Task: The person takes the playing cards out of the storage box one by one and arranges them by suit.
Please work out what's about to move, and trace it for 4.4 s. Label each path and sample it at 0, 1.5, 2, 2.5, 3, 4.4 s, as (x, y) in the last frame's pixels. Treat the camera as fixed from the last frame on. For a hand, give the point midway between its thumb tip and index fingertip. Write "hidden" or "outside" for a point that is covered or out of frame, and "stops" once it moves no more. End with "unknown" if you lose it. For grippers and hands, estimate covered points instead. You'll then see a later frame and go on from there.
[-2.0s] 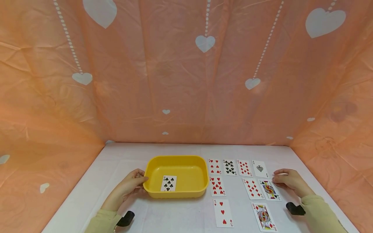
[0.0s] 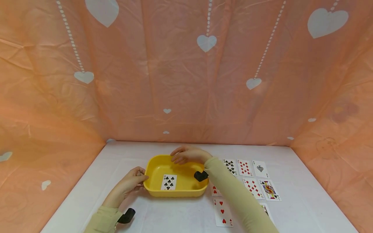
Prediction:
seven of clubs playing card: (169, 183) (169, 181) (172, 176) (191, 162) (217, 166) (236, 187)
right hand: (171, 158) (171, 175) (173, 168) (192, 153) (218, 157) (236, 178)

